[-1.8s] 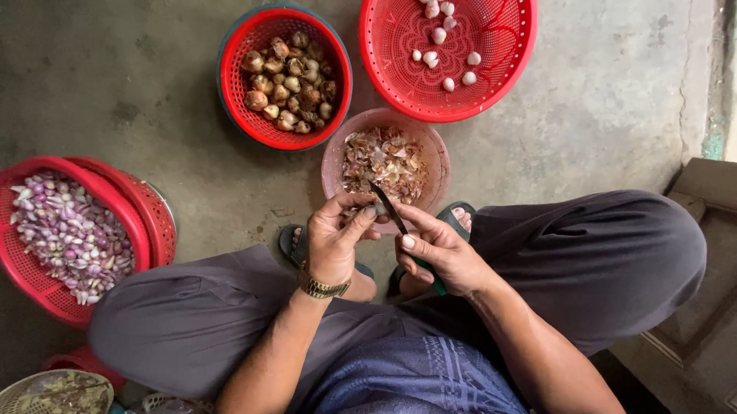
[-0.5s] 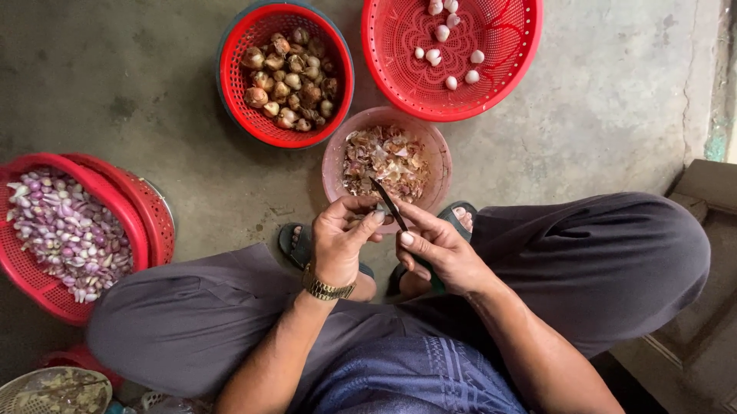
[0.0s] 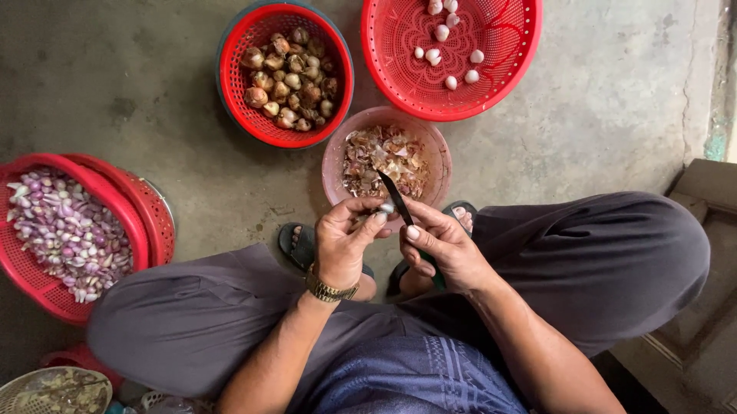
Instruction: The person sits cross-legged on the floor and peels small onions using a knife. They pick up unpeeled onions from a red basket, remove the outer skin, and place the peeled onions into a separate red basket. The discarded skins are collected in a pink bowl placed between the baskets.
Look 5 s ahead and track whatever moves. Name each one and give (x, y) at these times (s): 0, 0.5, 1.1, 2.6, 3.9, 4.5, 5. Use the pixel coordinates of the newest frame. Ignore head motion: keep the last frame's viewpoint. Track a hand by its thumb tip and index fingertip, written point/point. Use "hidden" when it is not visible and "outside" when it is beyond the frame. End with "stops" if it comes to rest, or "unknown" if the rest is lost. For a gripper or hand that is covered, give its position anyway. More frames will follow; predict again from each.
green-handled knife: (410, 223) (418, 213) (451, 198) (410, 216) (414, 205) (398, 224) (401, 220)
small pale shallot: (386, 209) (379, 213) (438, 89) (455, 18) stops
round whitish shallot: hidden hidden hidden (371, 198) (380, 198) (376, 206) (385, 211)
small shallot scrap: hidden hidden (449, 93) (445, 78) stops
left hand: (385, 217)/(379, 201) (380, 218)/(374, 200) (416, 90)/(411, 83) (372, 198)/(367, 186) (387, 204)/(387, 184) (385, 215)/(372, 198) (396, 218)/(381, 204)
right hand: (410, 228)/(399, 195) (419, 216)/(411, 181) (453, 185)/(437, 183) (398, 223)/(399, 180) (418, 210)/(405, 175) (402, 237)/(387, 192) (404, 230)/(388, 195)

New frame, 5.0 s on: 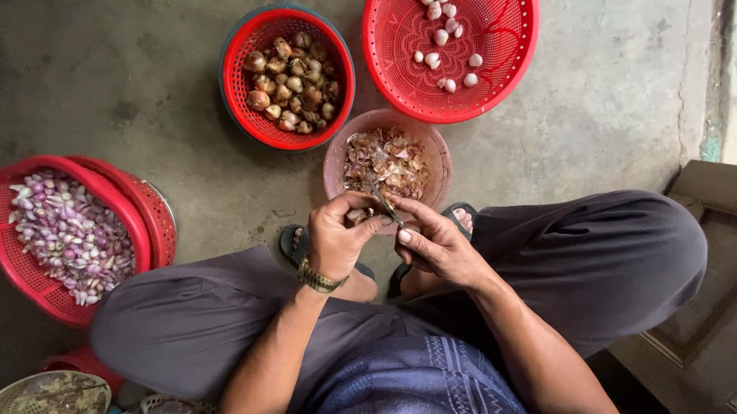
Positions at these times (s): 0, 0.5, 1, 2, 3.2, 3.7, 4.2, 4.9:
green-handled knife: (400, 223) (405, 216) (399, 217) (409, 221) (405, 217) (412, 208) (406, 222) (408, 216)
round whitish shallot: (383, 214) (386, 211) (386, 211) (377, 197) (387, 209) (380, 202) stops
left hand: (395, 221)/(379, 207) (395, 215)/(386, 200) (392, 215)/(378, 191) (369, 206)/(368, 187) (387, 215)/(382, 201) (372, 210)/(372, 188) stops
right hand: (403, 233)/(386, 198) (410, 222)/(396, 199) (405, 226)/(388, 199) (411, 227)/(395, 188) (408, 223)/(393, 196) (417, 215)/(404, 185) (408, 229)/(394, 197) (413, 223)/(397, 188)

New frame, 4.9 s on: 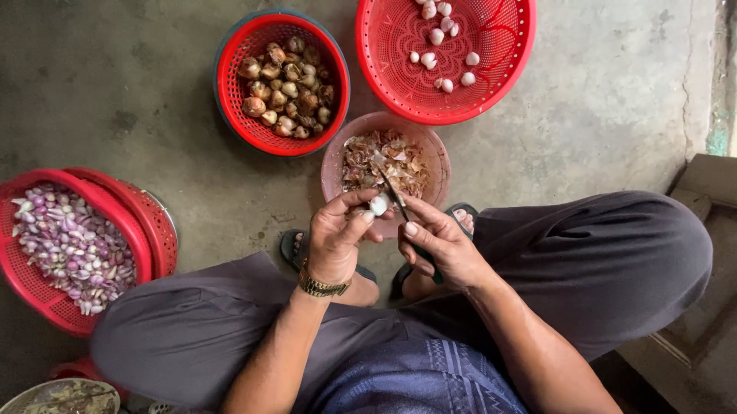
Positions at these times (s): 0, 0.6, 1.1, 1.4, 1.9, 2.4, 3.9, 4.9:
green-handled knife: (407, 219) (403, 222) (405, 224) (405, 227) (413, 216) (440, 195) (393, 228) (399, 220)
round whitish shallot: (378, 205) (380, 209) (376, 212) (380, 208) (379, 206) (409, 137) (424, 28) (424, 28)
left hand: (373, 214)/(375, 191) (373, 216)/(373, 197) (375, 218)/(371, 199) (379, 221)/(373, 198) (377, 218)/(370, 197) (404, 139)/(400, 137) (372, 215)/(363, 202) (381, 214)/(376, 205)
right hand: (411, 226)/(395, 191) (408, 230)/(394, 197) (407, 231)/(394, 197) (409, 241)/(393, 188) (417, 223)/(405, 184) (445, 194)/(446, 161) (396, 241)/(380, 197) (402, 226)/(390, 203)

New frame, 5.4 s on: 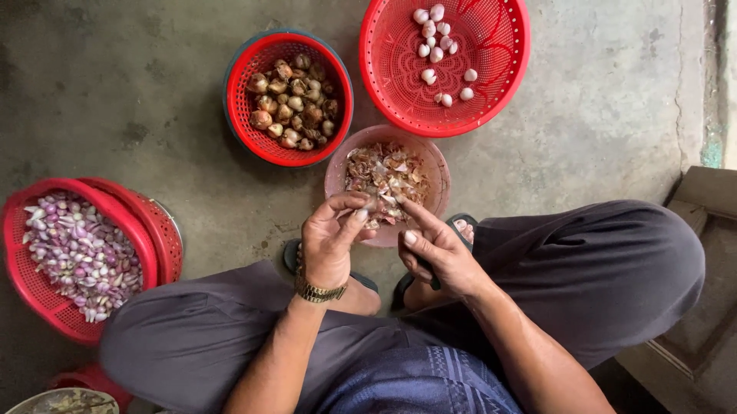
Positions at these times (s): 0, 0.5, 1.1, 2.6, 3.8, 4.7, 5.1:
small pale purple shallot: (368, 208) (383, 218) (381, 216) (373, 210) (392, 216) (381, 215) (376, 215)
left hand: (363, 211)/(361, 201) (379, 222)/(372, 217) (376, 221)/(369, 211) (365, 212)/(365, 194) (387, 217)/(384, 203) (374, 220)/(373, 204) (377, 217)/(372, 203)

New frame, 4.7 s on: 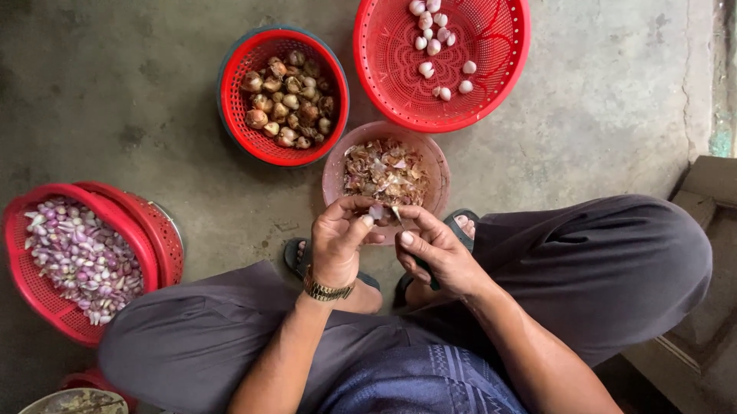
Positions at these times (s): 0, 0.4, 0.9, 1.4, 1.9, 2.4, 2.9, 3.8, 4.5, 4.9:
green-handled knife: (403, 228) (405, 229) (401, 236) (399, 234) (402, 228) (415, 215) (440, 204) (463, 192) (421, 232) (413, 242)
small pale purple shallot: (377, 213) (372, 213) (377, 219) (378, 219) (377, 215) (375, 211) (394, 83) (408, 18) stops
left hand: (370, 218)/(369, 201) (373, 215)/(368, 201) (369, 218)/(372, 208) (376, 217)/(372, 202) (379, 222)/(375, 199) (374, 218)/(370, 202) (396, 78)/(395, 70) (445, 100)/(439, 96) (287, 114)/(289, 103) (282, 105)/(279, 98)
right hand: (405, 234)/(394, 210) (408, 236)/(392, 206) (404, 245)/(386, 207) (401, 242)/(385, 208) (403, 235)/(390, 205) (415, 218)/(407, 188) (441, 203)/(441, 173) (457, 196)/(461, 167) (416, 212)/(427, 188) (407, 237)/(409, 216)

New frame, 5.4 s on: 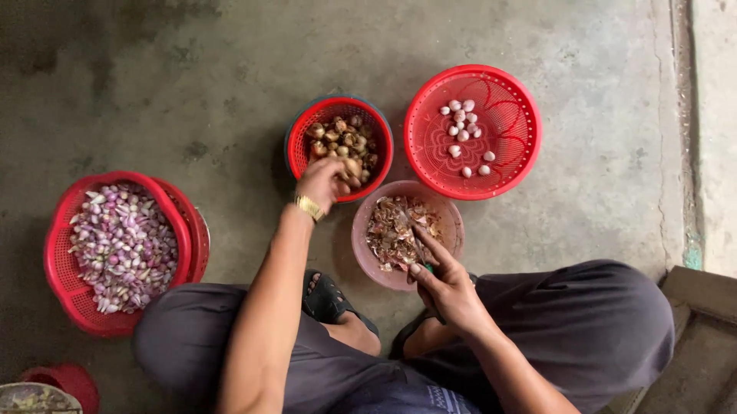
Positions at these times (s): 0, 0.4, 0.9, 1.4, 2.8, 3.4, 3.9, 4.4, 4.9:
green-handled knife: (421, 255) (424, 240) (411, 244) (418, 239) (432, 278) (424, 282) (413, 280) (413, 277) (415, 274)
orange-brown unpeeled shallot: (349, 168) (396, 263) (395, 273) (400, 268) (387, 257) (397, 258) (396, 261) (399, 270) (400, 271)
left hand: (343, 163)/(346, 161) (399, 274)/(394, 252) (393, 282)/(394, 268) (402, 271)/(399, 265) (388, 257)/(397, 242) (394, 262)/(393, 248) (399, 273)/(391, 253) (407, 285)/(392, 271) (407, 282)/(394, 264)
right hand: (414, 269)/(415, 229) (394, 275)/(419, 219) (397, 284)/(403, 235) (400, 268)/(414, 219) (431, 282)/(420, 251) (426, 287)/(412, 251) (415, 296)/(405, 253) (413, 293)/(403, 257) (415, 286)/(406, 253)

